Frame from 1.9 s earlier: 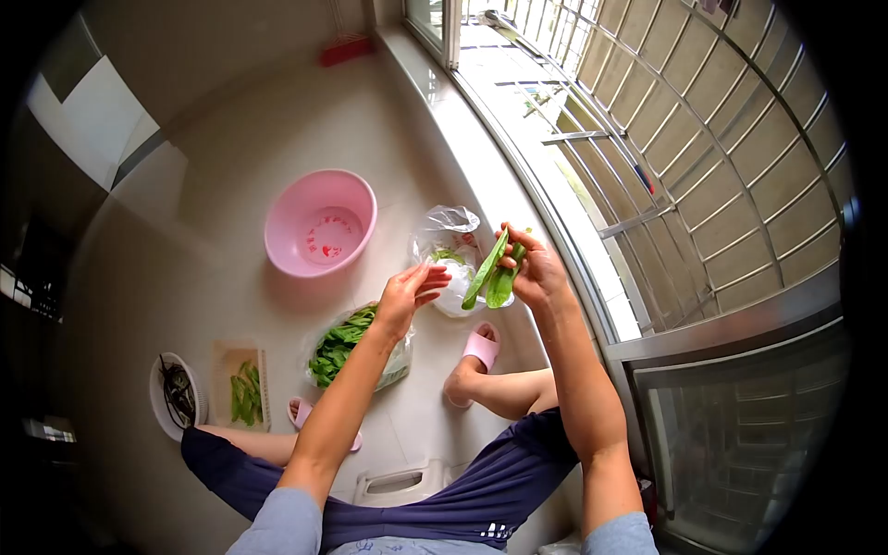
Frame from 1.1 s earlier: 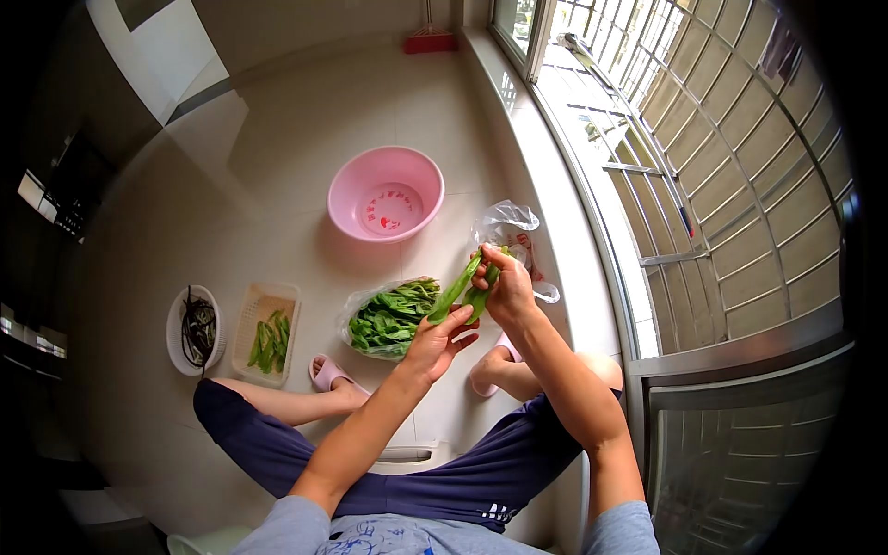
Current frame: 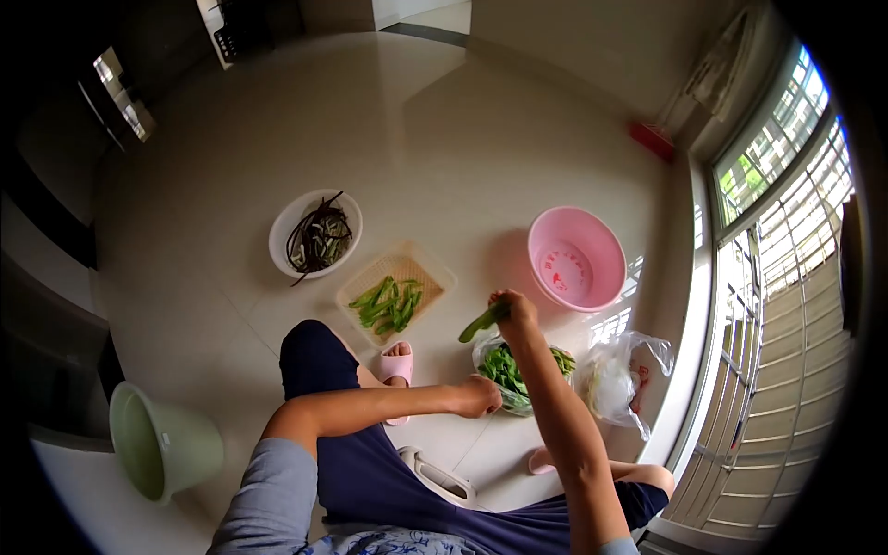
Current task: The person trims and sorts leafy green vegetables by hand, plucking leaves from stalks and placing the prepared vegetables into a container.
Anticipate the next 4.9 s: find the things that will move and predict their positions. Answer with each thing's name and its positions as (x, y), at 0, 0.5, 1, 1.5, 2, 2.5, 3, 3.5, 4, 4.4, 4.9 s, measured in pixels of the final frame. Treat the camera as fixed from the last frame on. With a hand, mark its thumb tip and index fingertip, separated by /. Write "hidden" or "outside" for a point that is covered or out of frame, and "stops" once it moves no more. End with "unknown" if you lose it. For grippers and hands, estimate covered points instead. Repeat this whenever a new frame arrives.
bunch of green leaves: (484, 321) (390, 302) (390, 302) (390, 302) (390, 302) hidden hidden hidden hidden hidden hidden
left hand: (483, 411)/(486, 411) (449, 382)/(450, 386) (463, 385)/(458, 386) (469, 384)/(468, 384) (574, 397)/(571, 397) (627, 395)/(630, 391) (625, 398)/(624, 397) (625, 399)/(626, 397) (618, 376)/(615, 363) (498, 343)/(487, 324) (540, 296)/(533, 281)
right hand: (506, 287)/(503, 289) (440, 262)/(433, 260) (411, 266)/(419, 271) (508, 301)/(504, 295) (627, 428)/(625, 428) (619, 436)/(615, 438) (617, 434)/(613, 437) (615, 431)/(612, 434) (587, 432)/(584, 430) (446, 469)/(441, 477) (453, 480)/(447, 486)

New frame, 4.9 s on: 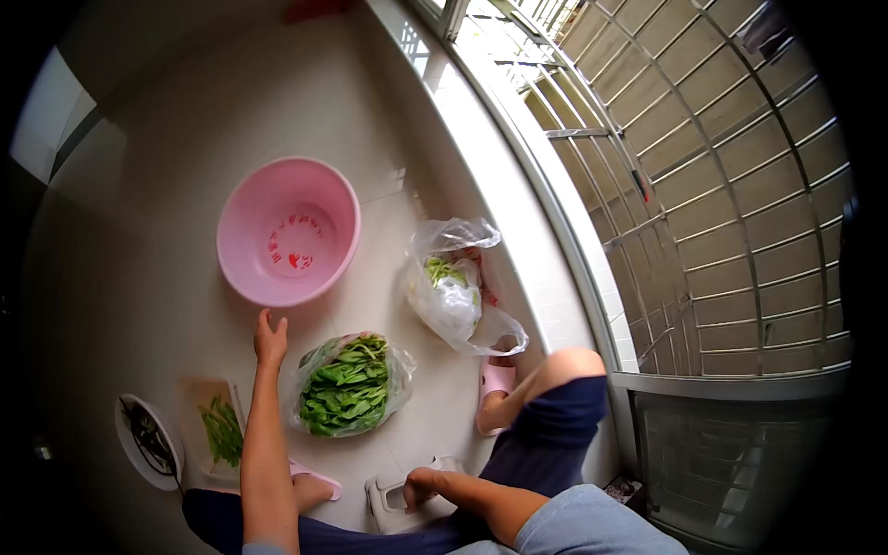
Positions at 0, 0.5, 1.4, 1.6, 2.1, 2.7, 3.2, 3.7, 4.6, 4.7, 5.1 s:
clear plastic bag with red print and scraps: (455, 287) (455, 287) (455, 287) (455, 287) (455, 287) (455, 289) (446, 259) (443, 217) (424, 241) (423, 240) (431, 238)
beige plastic stool: (407, 499) (427, 465) stops
sliding glass window panel: (728, 465) (728, 465) (759, 452) (755, 454) (712, 414) stops
left hand: (283, 319)/(266, 308) (267, 353)/(249, 340) (305, 335)/(285, 323) (302, 342)/(282, 330) (322, 365)/(298, 356) (356, 359)/(335, 348) (356, 360)/(338, 347) (434, 260)/(441, 217) (393, 239)/(377, 219) (396, 223)/(376, 210) (401, 249)/(394, 212)
right hand: (405, 517)/(416, 508) (393, 475)/(394, 471) (639, 381)/(658, 360) (644, 382)/(660, 360) (554, 275)/(549, 221) (462, 235)/(467, 228) (425, 144)/(427, 141) (481, 232)/(468, 213) (459, 300)/(456, 289) (457, 296)/(452, 286) (438, 206)/(416, 181)

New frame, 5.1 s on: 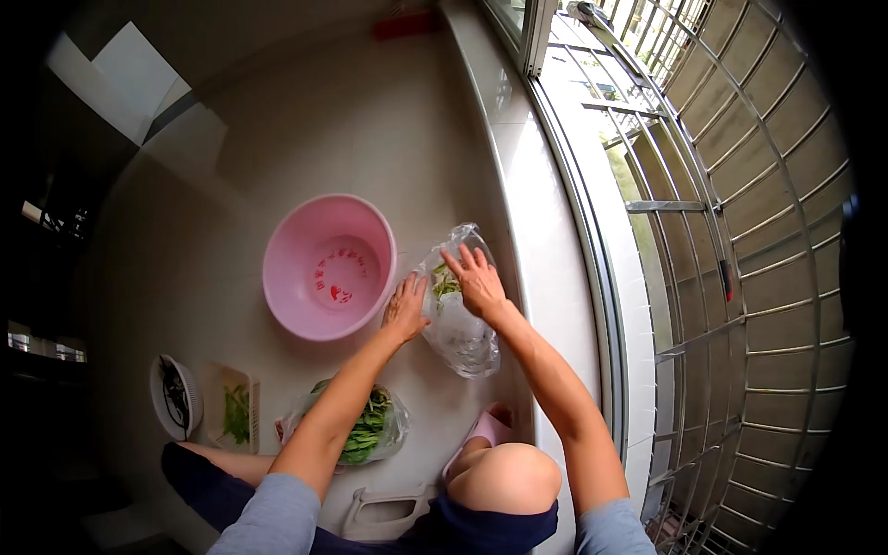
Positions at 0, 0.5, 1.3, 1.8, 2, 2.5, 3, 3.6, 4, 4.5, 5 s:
plastic bag of leafy greens: (359, 423) (359, 423) (359, 423) (359, 423) (346, 424) (343, 420) (359, 416) (360, 430) (374, 421) (370, 411) (386, 405)
left hand: (426, 316)/(423, 277) (348, 365)/(347, 344) (360, 409)/(367, 398) (349, 413)/(357, 404) (340, 398)/(336, 391) (392, 431)/(391, 429) (432, 388)/(435, 380) (340, 412)/(322, 396) (353, 397)/(351, 391) (335, 367)/(332, 362) (361, 422)/(340, 398)
right hand: (470, 280)/(451, 250) (529, 282)/(520, 250) (391, 433)/(393, 416) (406, 426)/(402, 405) (412, 427)/(410, 406) (403, 426)/(405, 412) (443, 418)/(442, 387) (441, 419)/(435, 389) (416, 413)/(413, 382) (429, 383)/(429, 381) (450, 381)/(452, 377)

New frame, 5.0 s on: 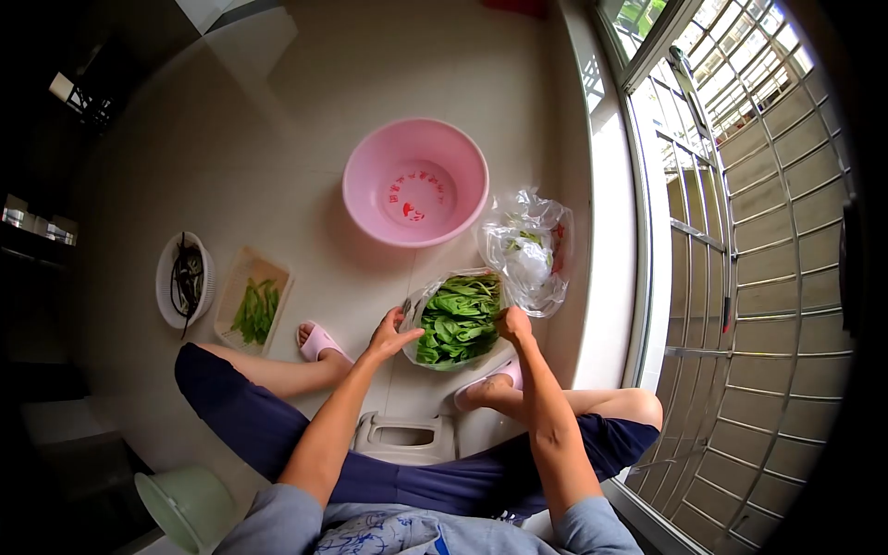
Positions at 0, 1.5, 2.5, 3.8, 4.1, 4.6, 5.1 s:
cream rectangular basket: (254, 301) (254, 301) (250, 301) (309, 249) stops
pink plastic basin: (415, 182) (415, 182) (415, 182) (462, 141) (471, 134) stops
thin green stem: hidden (508, 284) (507, 229) hidden hidden hidden hidden
leafy green stalk: hidden hidden hidden hidden hidden (486, 306) (494, 384)
left hand: (423, 332)/(399, 307) (370, 285)/(374, 292) (279, 310)/(275, 309) (424, 201)/(412, 195) (430, 318)/(430, 308) (462, 319)/(462, 289) (475, 342)/(483, 325)
right hand: (499, 318)/(499, 316) (520, 265)/(518, 263) (525, 242)/(523, 227) (489, 304)/(488, 303) (492, 291)/(492, 289) (489, 305)/(488, 300) (495, 345)/(497, 334)

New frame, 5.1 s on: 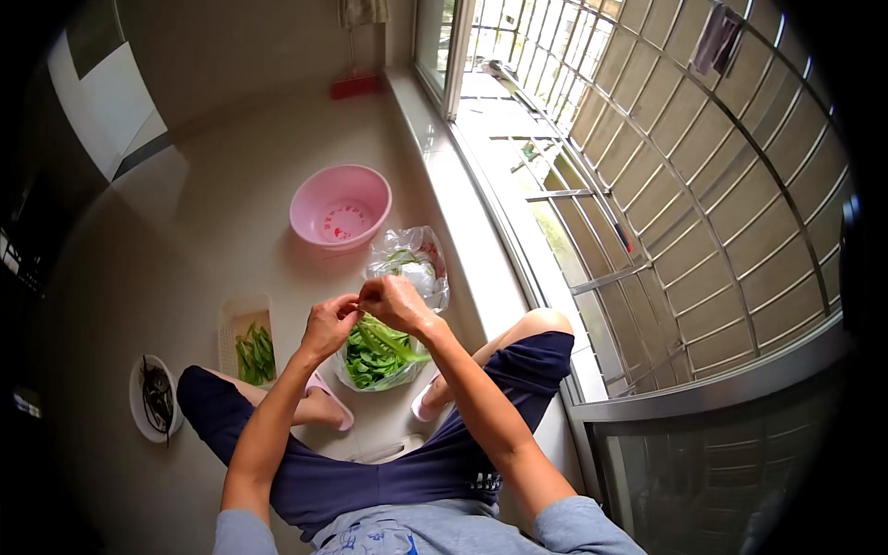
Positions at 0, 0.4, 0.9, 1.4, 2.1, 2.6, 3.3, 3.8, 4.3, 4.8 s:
leafy green stalk: (386, 337) (393, 326) (371, 323) (372, 317) (368, 315) (371, 311) (374, 300) (375, 291) (395, 291) (399, 290)
left hand: (359, 313)/(360, 300) (359, 283)/(361, 283) (344, 264)/(349, 268) (349, 267)/(355, 273) (345, 262)/(355, 266) (348, 267)/(354, 274) (347, 271)/(350, 270) (348, 268)/(350, 262) (370, 268)/(371, 263) (370, 261)/(372, 256)
right hand: (366, 303)/(367, 298) (436, 289)/(432, 282) (368, 278)/(365, 279) (380, 272)/(378, 277) (390, 290)/(388, 294) (371, 286)/(371, 291) (364, 283)/(361, 289) (359, 281)/(355, 284) (382, 279)/(379, 283) (389, 276)/(384, 281)

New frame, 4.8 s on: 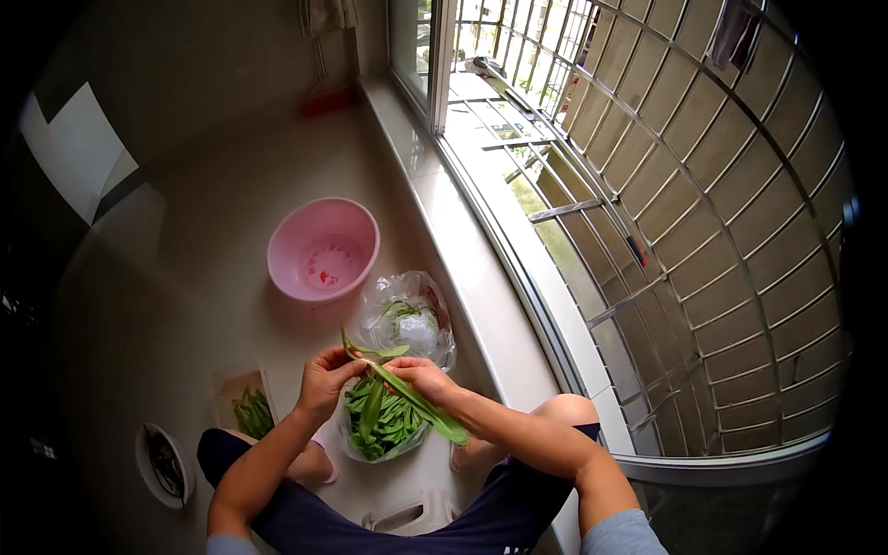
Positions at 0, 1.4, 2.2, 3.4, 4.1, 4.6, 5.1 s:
leafy green stalk: (400, 390) (402, 435) (377, 450) (385, 432) (388, 436) (384, 418) (385, 410)
left hand: (360, 363)/(362, 355) (367, 398)/(371, 391) (355, 398)/(359, 387) (364, 395)/(364, 388) (362, 397)/(363, 389) (365, 394)/(364, 387) (353, 387)/(351, 376)
right hand: (386, 370)/(381, 374) (380, 406)/(383, 414) (384, 384)/(383, 390) (376, 410)/(381, 415) (383, 423)/(385, 417) (376, 406)/(378, 409) (377, 388)/(374, 394)

